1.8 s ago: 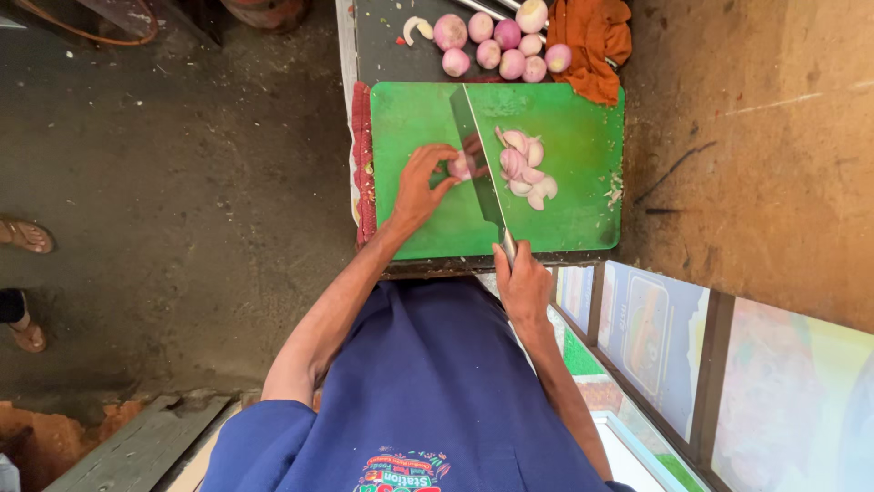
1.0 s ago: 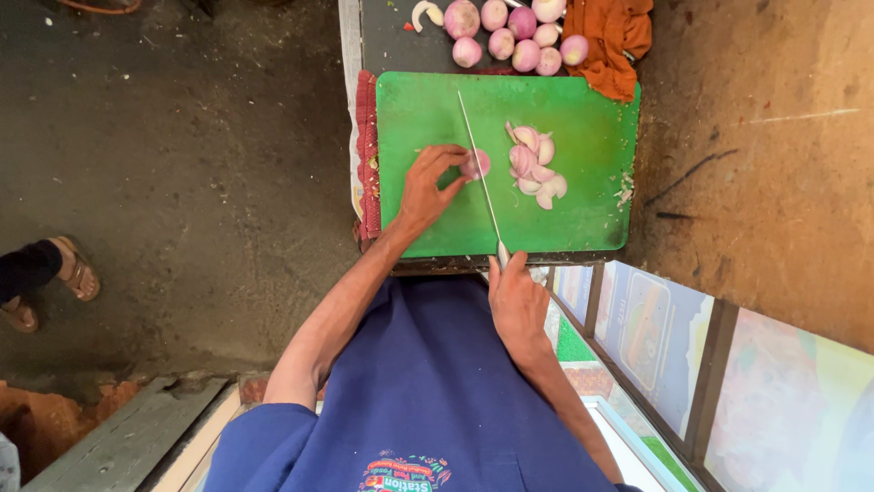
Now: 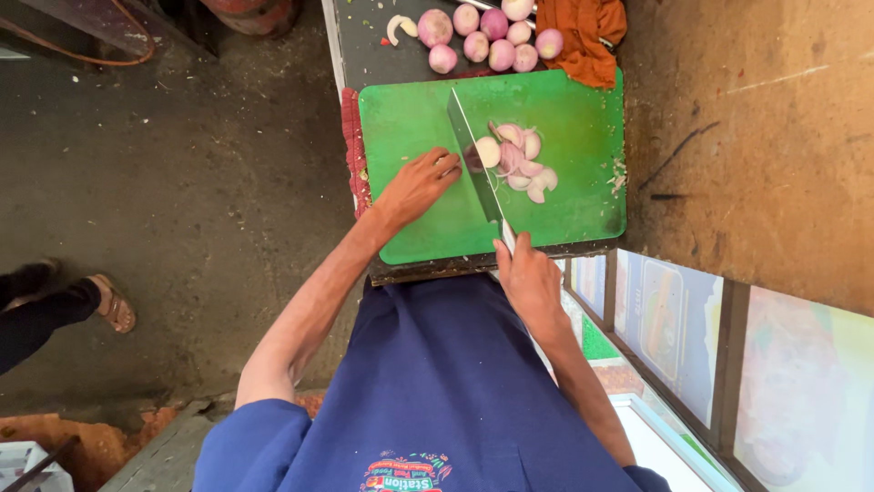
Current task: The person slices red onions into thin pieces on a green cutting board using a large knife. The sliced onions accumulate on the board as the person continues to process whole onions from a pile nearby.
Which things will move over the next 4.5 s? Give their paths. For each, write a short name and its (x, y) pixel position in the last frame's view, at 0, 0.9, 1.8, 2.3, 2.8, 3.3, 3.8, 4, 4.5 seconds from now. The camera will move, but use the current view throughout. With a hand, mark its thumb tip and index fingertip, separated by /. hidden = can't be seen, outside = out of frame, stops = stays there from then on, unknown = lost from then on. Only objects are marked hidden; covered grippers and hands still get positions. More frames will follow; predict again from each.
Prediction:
large steel knife: (481, 174) (465, 166) (471, 169) (465, 161) (464, 151) (473, 162) (466, 154) stops
right hand: (495, 243)/(517, 249) (481, 230)/(502, 235) (472, 229)/(495, 236) (473, 223)/(497, 229) (474, 222)/(495, 230) (472, 225)/(495, 241) (476, 221)/(497, 232) stops

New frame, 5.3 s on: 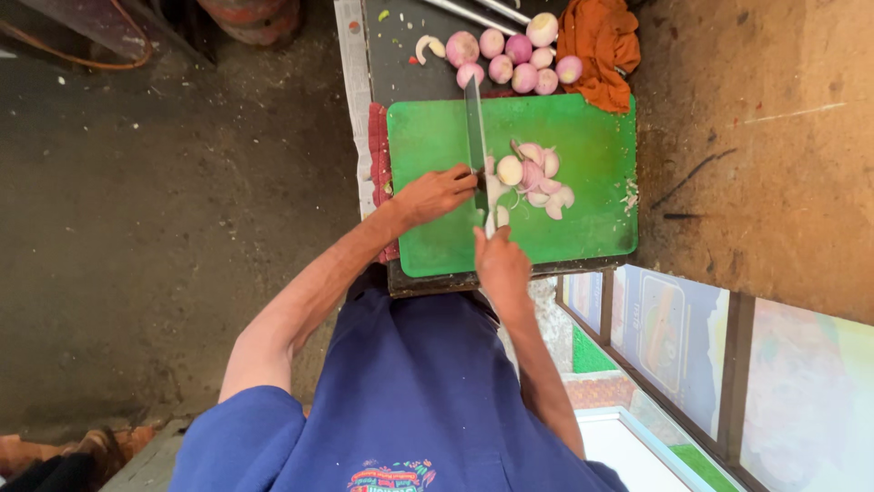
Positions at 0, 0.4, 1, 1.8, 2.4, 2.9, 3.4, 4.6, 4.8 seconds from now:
large steel knife: (481, 164) (481, 163) (484, 160) (487, 153) (463, 210) (507, 193) (500, 193) (491, 178) (493, 181)
red onion half: (509, 171) (509, 171) (509, 171) (509, 171) (517, 159) (455, 149) (467, 191) (483, 187) (481, 183)
left hand: (460, 198)/(467, 190) (463, 196)/(471, 188) (461, 200)/(468, 192) (458, 200)/(469, 186) (502, 172)/(513, 154) (443, 142)/(440, 132) (449, 198)/(467, 185) (463, 196)/(472, 186) (463, 195)/(472, 187)
right hand: (483, 230)/(504, 240) (485, 225)/(506, 238) (481, 224)/(502, 238) (487, 218)/(507, 224) (484, 269)/(501, 265) (528, 253)/(544, 256) (514, 258)/(530, 262) (499, 244)/(517, 252) (497, 242)/(517, 249)

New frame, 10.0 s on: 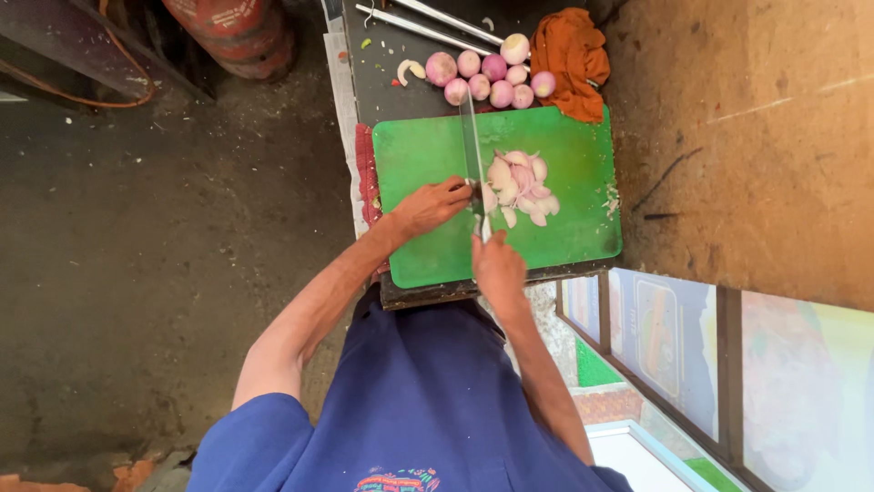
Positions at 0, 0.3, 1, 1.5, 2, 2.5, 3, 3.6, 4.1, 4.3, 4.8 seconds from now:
large steel knife: (477, 171) (484, 169) (485, 169) (475, 166) (470, 225) (481, 229) (487, 193) (467, 199) (463, 196) (449, 184) (475, 197)
peeled red onion: (501, 94) (501, 94) (501, 94) (501, 94) (501, 94) (500, 95) (455, 192) (449, 186) (445, 183) (446, 185) (449, 192)
left hand: (457, 207)/(466, 197) (458, 208)/(464, 200) (457, 206)/(465, 197) (453, 206)/(462, 197) (458, 142)/(455, 129) (501, 101)/(514, 80) (453, 208)/(451, 182) (446, 203)/(445, 179) (441, 198)/(439, 177) (444, 200)/(439, 176) (453, 206)/(452, 185)
right hand: (478, 236)/(501, 241) (475, 234)/(498, 243) (475, 233)/(498, 243) (475, 227)/(501, 229) (496, 284)/(512, 282) (510, 272)/(528, 265) (505, 262)/(519, 267) (488, 265)/(503, 267) (485, 259)/(505, 262) (470, 240)/(490, 243) (500, 254)/(523, 255)

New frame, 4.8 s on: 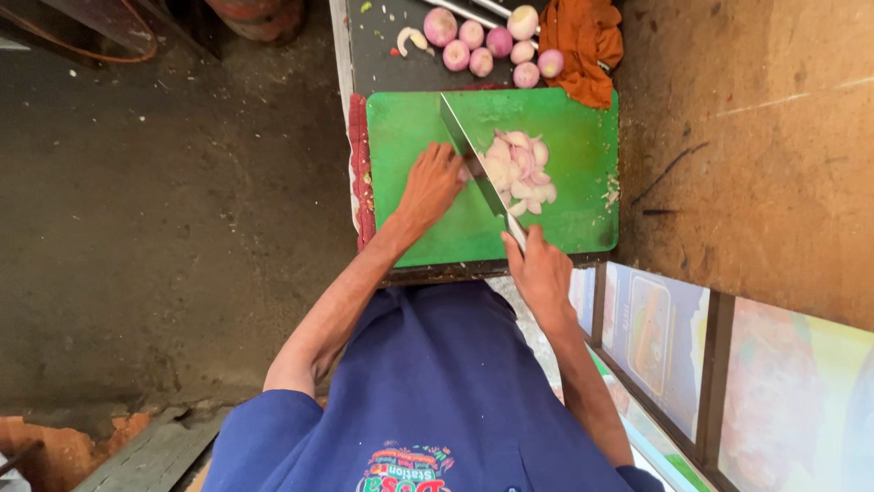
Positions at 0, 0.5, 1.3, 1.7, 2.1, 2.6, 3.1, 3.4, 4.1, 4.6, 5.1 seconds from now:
large steel knife: (482, 178) (486, 185) (487, 173) (479, 177) (482, 170) (478, 167) (472, 160) (480, 165) (473, 159) (484, 161) (477, 154)
left hand: (459, 186)/(458, 164) (458, 191)/(461, 182) (449, 200)/(459, 189) (448, 199)/(455, 190) (449, 198)/(457, 189) stops
right hand: (504, 237)/(527, 240) (499, 251)/(519, 256) (491, 245)/(512, 255) (486, 238)/(508, 244) (481, 237)/(502, 248) (479, 233)/(500, 241) (481, 229)/(501, 238) (480, 229)/(501, 239) (482, 229)/(504, 238) (479, 230)/(501, 243) (481, 226)/(501, 234)

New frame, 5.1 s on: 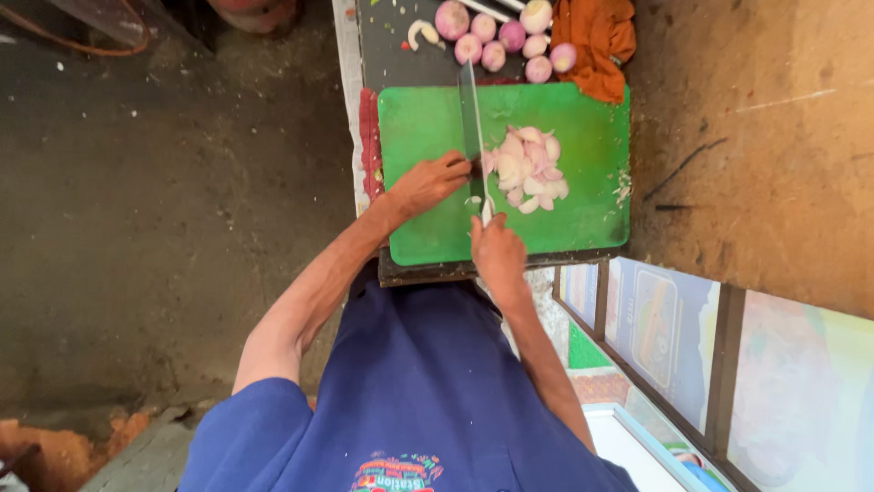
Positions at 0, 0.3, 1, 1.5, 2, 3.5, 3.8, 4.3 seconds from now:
large steel knife: (477, 146) (480, 152) (480, 164) (470, 144) (451, 204) (493, 181) (494, 180) (493, 194)
red onion half: (490, 160) (490, 160) (490, 160) (490, 160) (496, 146) (450, 181) (460, 175) (472, 166)
left hand: (453, 187)/(461, 179) (454, 188)/(460, 180) (454, 189)/(462, 178) (451, 182)/(461, 173) (490, 162)/(501, 137) (444, 178)/(462, 164) (443, 194)/(457, 183) (455, 188)/(467, 176)
right hand: (479, 220)/(500, 229) (477, 221)/(499, 229) (477, 235)/(499, 247) (471, 214)/(490, 221) (471, 260)/(491, 260) (507, 243)/(525, 249) (500, 246)/(520, 255) (502, 260)/(524, 268)

